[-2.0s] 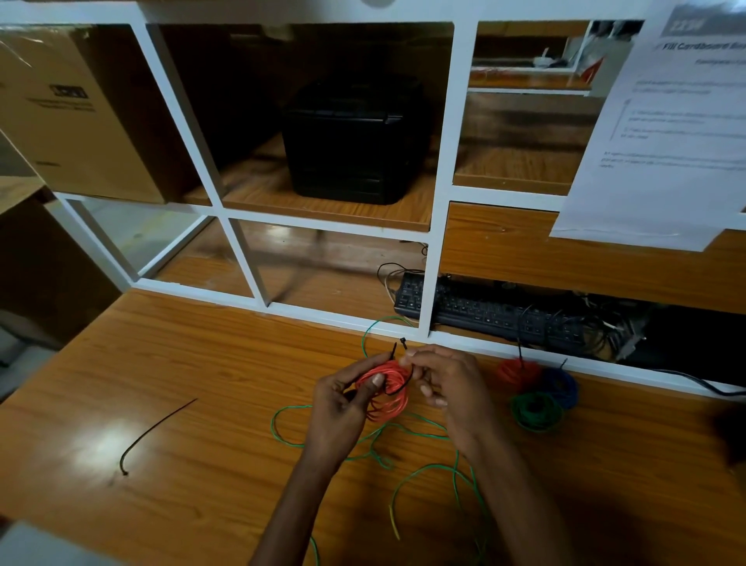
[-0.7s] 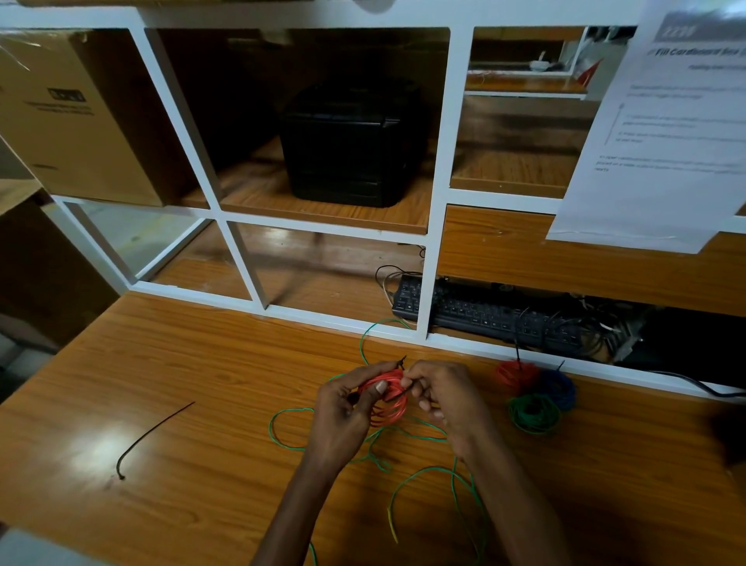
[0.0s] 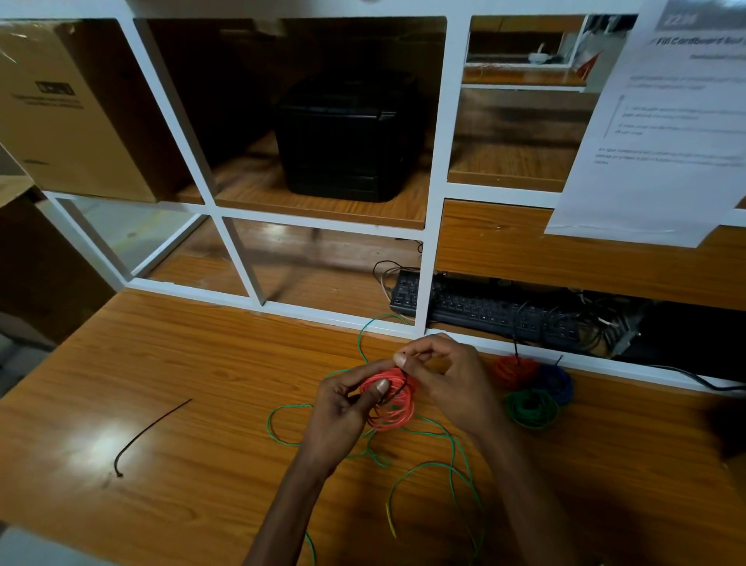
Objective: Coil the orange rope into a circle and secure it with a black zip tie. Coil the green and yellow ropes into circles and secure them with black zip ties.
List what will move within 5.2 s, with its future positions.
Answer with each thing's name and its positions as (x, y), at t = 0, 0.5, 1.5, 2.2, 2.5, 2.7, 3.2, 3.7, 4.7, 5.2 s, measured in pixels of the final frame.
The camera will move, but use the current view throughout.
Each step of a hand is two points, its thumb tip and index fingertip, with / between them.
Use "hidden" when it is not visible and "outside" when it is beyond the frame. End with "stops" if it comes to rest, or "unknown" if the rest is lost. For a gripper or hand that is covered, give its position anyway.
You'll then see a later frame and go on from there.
orange rope coil: (390, 400) (387, 408) (406, 415) (393, 404) (404, 408) (417, 413) (453, 423) (436, 423) (469, 378) (468, 379)
black zip tie: (402, 376) (403, 353) (419, 346) (391, 335) (397, 342) (406, 336) (448, 344) (407, 363) (469, 343) (467, 348)
green rope with yellow tip: (406, 449) (406, 449) (406, 449) (406, 449) (406, 449) (406, 449) (406, 449) (406, 449) (386, 455) (421, 452)
left hand: (384, 381)/(393, 360) (381, 389)/(391, 371) (403, 392)/(412, 374) (388, 387)/(392, 369) (398, 393)/(400, 368) (414, 394)/(413, 377) (456, 406)/(453, 401) (439, 411)/(438, 404) (406, 491)/(395, 488) (432, 425)/(423, 409)
right hand: (398, 360)/(398, 355) (404, 318)/(407, 319) (429, 299)/(430, 297) (402, 363)/(398, 351) (402, 361)/(399, 358) (417, 363)/(413, 361) (461, 365)/(456, 362) (454, 406)/(446, 410) (486, 385)/(481, 390) (445, 410)/(442, 453)

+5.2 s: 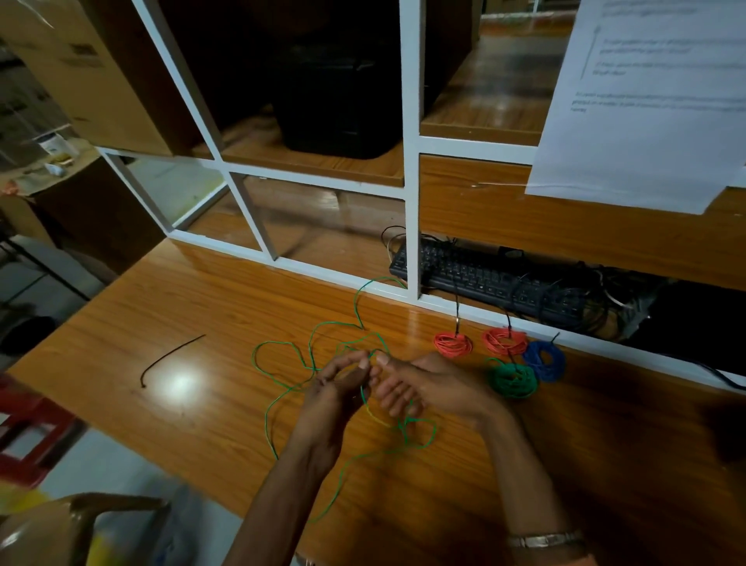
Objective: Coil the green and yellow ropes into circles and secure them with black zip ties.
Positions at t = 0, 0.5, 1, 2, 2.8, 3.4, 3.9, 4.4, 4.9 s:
green rope with yellow tip: (356, 391) (331, 375) (288, 341) (297, 339) (300, 332) (300, 319) (283, 333) (289, 342) (272, 340)
left hand: (372, 369)/(370, 356) (324, 310)/(347, 305) unknown
right hand: (379, 355)/(379, 396) (318, 348)/(309, 357) (278, 326)/(250, 311) (318, 323)/(309, 354) (334, 310)/(321, 317) (449, 317)/(434, 309) (472, 297)/(457, 295) (407, 285)/(389, 295) (366, 297)/(347, 310)

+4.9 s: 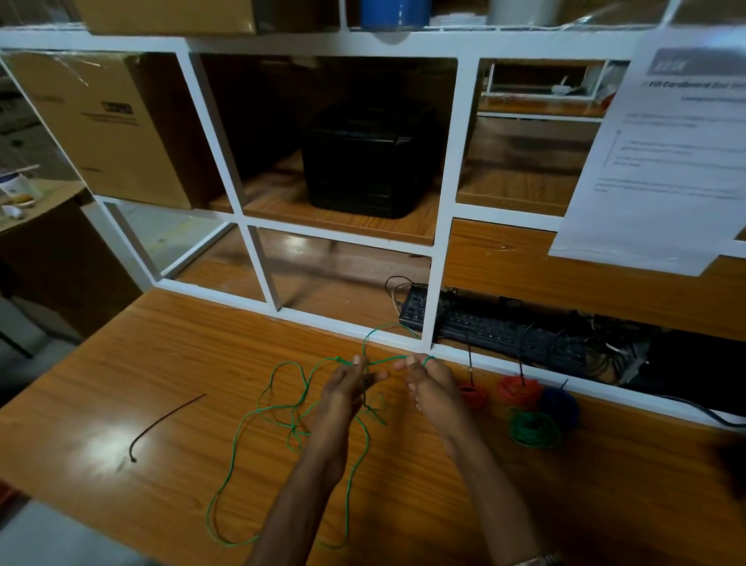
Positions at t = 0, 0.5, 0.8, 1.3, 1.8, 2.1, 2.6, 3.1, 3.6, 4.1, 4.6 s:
green rope with yellow tip: (321, 403) (332, 404) (338, 410) (342, 410) (360, 427) (360, 413) (369, 392) (376, 391) (390, 371) (392, 372) (363, 404)
left hand: (357, 355)/(378, 363) (309, 346)/(326, 362) (320, 356)/(329, 369) (370, 368)/(374, 382) (397, 377)/(397, 373) (384, 392)/(374, 385) (362, 367)/(342, 410) (365, 352)/(352, 378) (383, 369)/(370, 396) (371, 358)/(371, 345) (347, 350)/(347, 365)
right hand: (412, 353)/(392, 367) (403, 380)/(396, 398) (348, 382)/(381, 445) (452, 301)/(448, 301) (397, 368)/(387, 369) (383, 345)/(381, 428) (477, 308)/(449, 293) (402, 358)/(394, 379) (443, 318)/(429, 341) (449, 319)/(456, 302) (389, 380)/(399, 425)

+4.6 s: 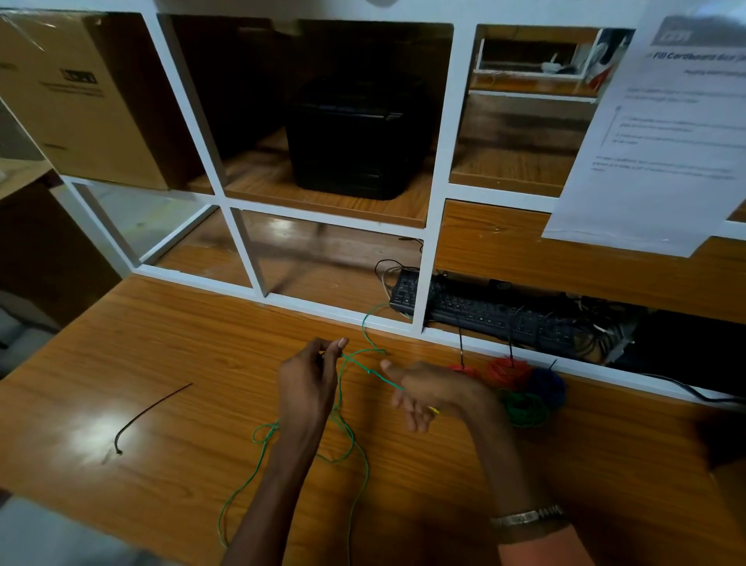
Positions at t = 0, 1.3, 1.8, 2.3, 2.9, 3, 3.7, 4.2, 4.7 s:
green rope with yellow tip: (356, 391) (373, 400) (427, 343) (397, 400) (429, 343) (437, 345) (384, 415) (445, 344) (445, 344)
left hand: (338, 337)/(338, 352) (362, 330)/(346, 348) (380, 360)/(356, 396) (385, 365)/(357, 374) (382, 361)/(356, 399) (388, 371)/(354, 405) (345, 339)/(326, 367) (395, 406)/(376, 417) (312, 342)/(337, 362)
right hand: (381, 367)/(392, 411) (368, 347)/(358, 435) (493, 288)/(436, 282) (374, 349)/(377, 444) (477, 303)/(432, 295) (462, 304)/(444, 300) (360, 373)/(370, 459) (503, 304)/(444, 293) (410, 344)/(428, 319)

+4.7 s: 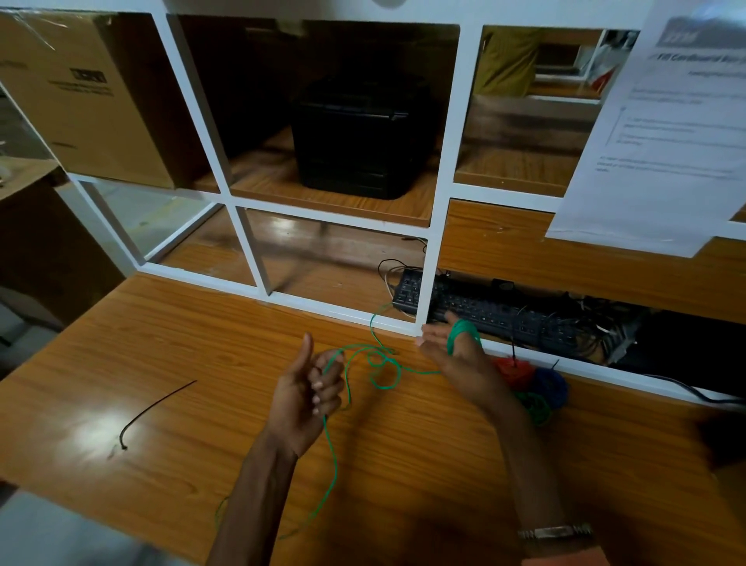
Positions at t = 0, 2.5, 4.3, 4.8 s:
green rope with yellow tip: (449, 342) (430, 327) (511, 341) (443, 373)
left hand: (317, 339)/(342, 359) (363, 345)/(352, 366) (354, 367)/(305, 391) (313, 325)/(289, 364)
right hand: (414, 341)/(432, 317) (463, 293)/(434, 297) (559, 326)/(520, 318) (421, 346)/(409, 374)

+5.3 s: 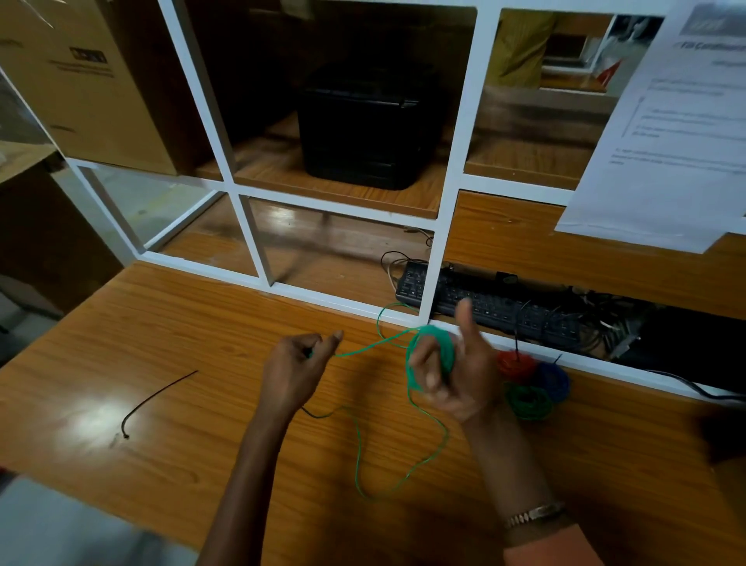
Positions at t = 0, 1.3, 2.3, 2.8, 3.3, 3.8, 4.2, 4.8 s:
green rope with yellow tip: (427, 350) (453, 323) (439, 340) (442, 340) (420, 368) (435, 338) (381, 380) (449, 330)
left hand: (341, 334)/(312, 369) (380, 356)/(359, 388) (378, 359)/(359, 396) (398, 358)/(375, 382) (367, 344)/(352, 373) (383, 370)/(369, 397) (369, 343)/(362, 352) (392, 365)/(395, 394)
right hand: (449, 304)/(396, 361) (518, 290)/(437, 280) (491, 290)/(403, 306) (415, 320)/(409, 317) (427, 315)/(378, 379) (375, 344)/(403, 314) (344, 411)/(364, 401) (503, 292)/(422, 292)

